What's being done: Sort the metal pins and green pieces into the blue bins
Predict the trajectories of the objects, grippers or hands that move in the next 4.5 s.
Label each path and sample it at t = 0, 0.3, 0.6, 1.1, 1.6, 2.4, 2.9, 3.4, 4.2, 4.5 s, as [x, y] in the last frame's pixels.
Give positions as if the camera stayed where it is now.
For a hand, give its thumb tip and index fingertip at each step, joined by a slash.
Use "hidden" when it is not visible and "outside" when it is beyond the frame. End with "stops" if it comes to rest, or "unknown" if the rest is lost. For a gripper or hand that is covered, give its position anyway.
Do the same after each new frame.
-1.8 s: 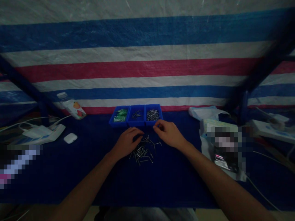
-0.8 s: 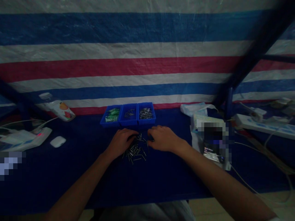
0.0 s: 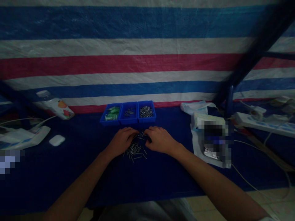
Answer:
thin metal pin: hidden hidden hidden hidden hidden [142, 137] [144, 129] [137, 131] [142, 125] [141, 127]
left hand: [135, 133]/[140, 134] [137, 138]/[140, 134] [136, 137]/[140, 136] [135, 136]/[140, 135] [135, 136]/[140, 135] [135, 137]/[140, 135] [135, 137]/[140, 135] [134, 131]/[135, 124] [127, 123]/[128, 120] [124, 122]/[125, 121]
right hand: [149, 139]/[145, 136] [146, 138]/[144, 137] [146, 137]/[145, 138] [146, 136]/[146, 136] [148, 137]/[143, 136] [148, 137]/[143, 138] [142, 121]/[146, 129] [141, 129]/[138, 125] [143, 118]/[146, 127] [141, 120]/[145, 126]

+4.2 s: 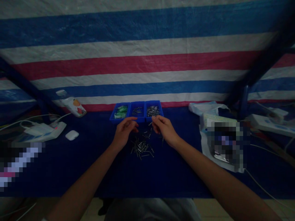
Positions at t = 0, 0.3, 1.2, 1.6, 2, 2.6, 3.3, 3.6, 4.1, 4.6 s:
thin metal pin: hidden hidden hidden [142, 130] [144, 127] [155, 123] hidden hidden hidden hidden
left hand: [135, 122]/[136, 119] [133, 120]/[133, 120] [141, 132]/[142, 133] [144, 132]/[144, 135] [141, 128]/[142, 134] [143, 131]/[144, 133] [143, 136]/[145, 136] [143, 134]/[144, 135] [142, 131]/[144, 131] [139, 127]/[139, 124]
right hand: [151, 118]/[154, 126] [149, 119]/[152, 125] [153, 128]/[151, 128] [143, 131]/[143, 129] [145, 129]/[143, 126] [157, 114]/[159, 123] [148, 137]/[147, 137] [146, 137]/[146, 136] [145, 131]/[145, 132] [148, 121]/[150, 128]

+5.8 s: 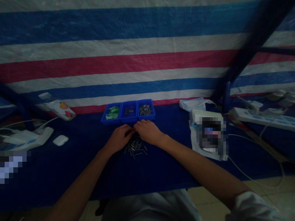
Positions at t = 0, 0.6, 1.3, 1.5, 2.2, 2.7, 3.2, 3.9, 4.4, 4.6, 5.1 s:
thin metal pin: hidden [133, 126] [147, 118] [148, 117] hidden hidden hidden hidden hidden hidden hidden
left hand: [134, 131]/[135, 132] [131, 127]/[132, 130] [132, 127]/[132, 132] [133, 127]/[132, 133] [134, 132]/[136, 133] [135, 133]/[137, 135] [136, 135]/[136, 136] [134, 131]/[135, 132] [136, 132]/[137, 133] [134, 129]/[135, 131] [122, 120]/[126, 123]
right hand: [139, 130]/[136, 130] [136, 127]/[130, 124] [149, 111]/[153, 117] [150, 110]/[153, 116] [137, 135]/[137, 134] [140, 135]/[138, 136] [142, 133]/[138, 133] [144, 132]/[137, 131] [137, 127]/[134, 124] [136, 126]/[134, 124] [146, 113]/[146, 120]

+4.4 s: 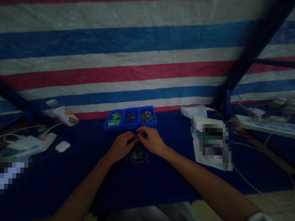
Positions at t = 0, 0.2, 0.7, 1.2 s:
left hand: [138, 139]/[139, 140] [137, 136]/[138, 138] [124, 127]/[128, 129] [133, 134]/[134, 134]
right hand: [139, 134]/[136, 131] [138, 133]/[136, 131] [148, 119]/[148, 127] [148, 139]/[139, 137]

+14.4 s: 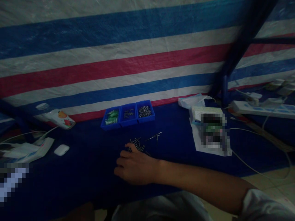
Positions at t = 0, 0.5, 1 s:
right hand: [121, 171]/[121, 172] [124, 168]/[113, 166] [123, 149]/[119, 150]

